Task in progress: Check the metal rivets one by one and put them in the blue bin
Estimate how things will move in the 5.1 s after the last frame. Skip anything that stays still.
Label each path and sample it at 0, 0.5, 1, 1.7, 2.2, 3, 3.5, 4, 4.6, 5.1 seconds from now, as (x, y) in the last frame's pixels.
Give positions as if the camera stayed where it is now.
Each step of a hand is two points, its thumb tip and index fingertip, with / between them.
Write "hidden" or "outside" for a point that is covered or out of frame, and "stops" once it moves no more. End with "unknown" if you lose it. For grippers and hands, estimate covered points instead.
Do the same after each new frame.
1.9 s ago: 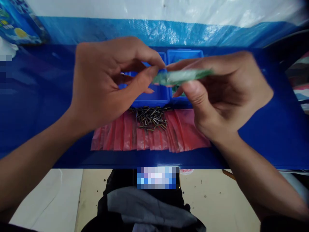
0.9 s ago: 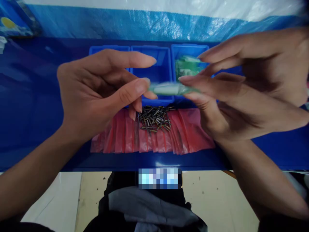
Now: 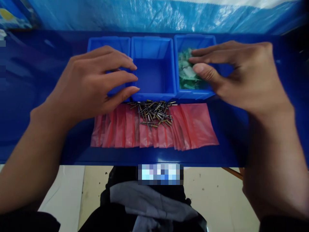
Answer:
metal rivet: hidden hidden hidden hidden hidden hidden (152, 109) (152, 62) stops
metal rivet: hidden hidden hidden hidden hidden hidden hidden hidden (154, 94) (154, 82)
left hand: (133, 93)/(137, 81) (132, 98)/(139, 82) (134, 96)/(139, 82) (133, 95)/(139, 83) (132, 92)/(139, 84) (136, 99)/(137, 87) (136, 99)/(141, 89) (136, 98)/(142, 87) (139, 95)/(141, 85) (135, 95)/(142, 77)
right hand: (191, 78)/(186, 64) (160, 118)/(152, 114) (159, 117)/(151, 115) (156, 121)/(152, 117) (156, 123)/(150, 120) (155, 121)/(148, 118) (161, 111)/(155, 111) (163, 111)/(154, 104) (165, 98)/(158, 99) (157, 122)/(148, 119)

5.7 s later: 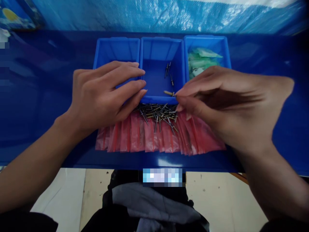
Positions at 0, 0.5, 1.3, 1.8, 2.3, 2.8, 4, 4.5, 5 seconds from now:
metal rivet: (170, 93) (164, 67) stops
metal rivet: hidden hidden hidden (155, 118) (178, 96) hidden (150, 64) stops
metal rivet: hidden hidden hidden hidden hidden hidden hidden (151, 121) (158, 86)
left hand: (138, 96)/(146, 87) (140, 97)/(148, 88) (138, 105)/(147, 95) (137, 103)/(147, 96) (137, 103)/(149, 95) (149, 101)/(149, 93) unknown
right hand: (182, 98)/(176, 96) (169, 122)/(157, 117) (162, 127)/(155, 123) (166, 125)/(160, 125) (168, 121)/(157, 105) (184, 107)/(181, 62) (166, 123)/(161, 130) (165, 126)/(160, 130) (177, 112)/(165, 104)

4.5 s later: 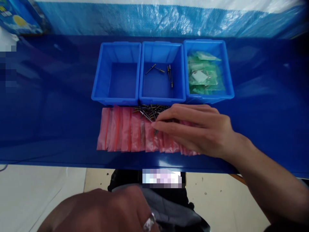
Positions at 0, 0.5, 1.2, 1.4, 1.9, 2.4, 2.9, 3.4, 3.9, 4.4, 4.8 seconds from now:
metal rivet: (152, 121) (158, 88) (158, 88) (158, 88) (158, 88) (158, 88) (158, 88) (158, 88) (158, 88) (158, 88) hidden
metal rivet: hidden hidden hidden hidden (177, 97) (163, 82) (163, 82) (163, 82) (163, 82) (163, 82) hidden
metal rivet: hidden hidden hidden hidden hidden hidden (153, 117) (174, 95) (171, 101) (173, 88) (173, 88)
right hand: (165, 126)/(160, 130) (176, 113)/(165, 105) (163, 127)/(159, 129) (161, 123)/(159, 126) (180, 98)/(179, 92) (161, 131)/(152, 127) (163, 122)/(158, 123) (186, 92)/(183, 92) (183, 93)/(186, 90) (164, 124)/(155, 122) (161, 121)/(154, 119)

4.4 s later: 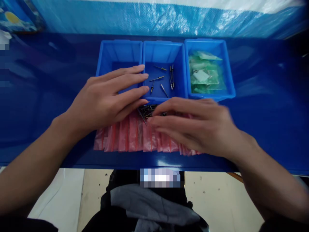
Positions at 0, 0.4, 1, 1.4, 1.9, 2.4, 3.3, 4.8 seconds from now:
left hand: (141, 105)/(151, 91) (142, 105)/(151, 91) (141, 102)/(152, 91) (142, 104)/(151, 90) (140, 104)/(150, 90) (139, 105)/(152, 92) (138, 104)/(152, 91) (145, 109)/(167, 96)
right hand: (161, 123)/(153, 121) (159, 120)/(151, 118) (165, 110)/(161, 109) (170, 108)/(161, 102) (161, 122)/(150, 118) (162, 115)/(157, 119) unknown

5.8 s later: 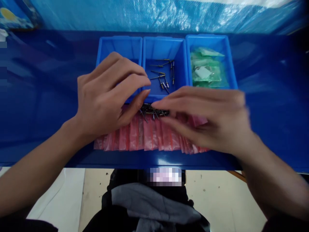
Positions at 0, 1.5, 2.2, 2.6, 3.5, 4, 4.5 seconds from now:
metal rivet: hidden (161, 101) (163, 65) hidden hidden hidden hidden
left hand: (144, 95)/(149, 86) (152, 108)/(147, 100) (136, 92)/(140, 92) (146, 98)/(151, 87) (134, 114)/(163, 93) (138, 112)/(151, 98) (149, 111)/(152, 89)
right hand: (168, 113)/(153, 107) (172, 108)/(176, 95) (189, 93)/(185, 51) (163, 118)/(153, 115) (181, 101)/(181, 94) (177, 104)/(184, 93) (175, 106)/(178, 97)

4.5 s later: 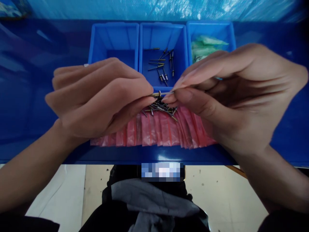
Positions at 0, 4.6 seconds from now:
left hand: (146, 103)/(150, 80) (140, 104)/(155, 90)
right hand: (174, 97)/(177, 84) (159, 112)/(152, 115)

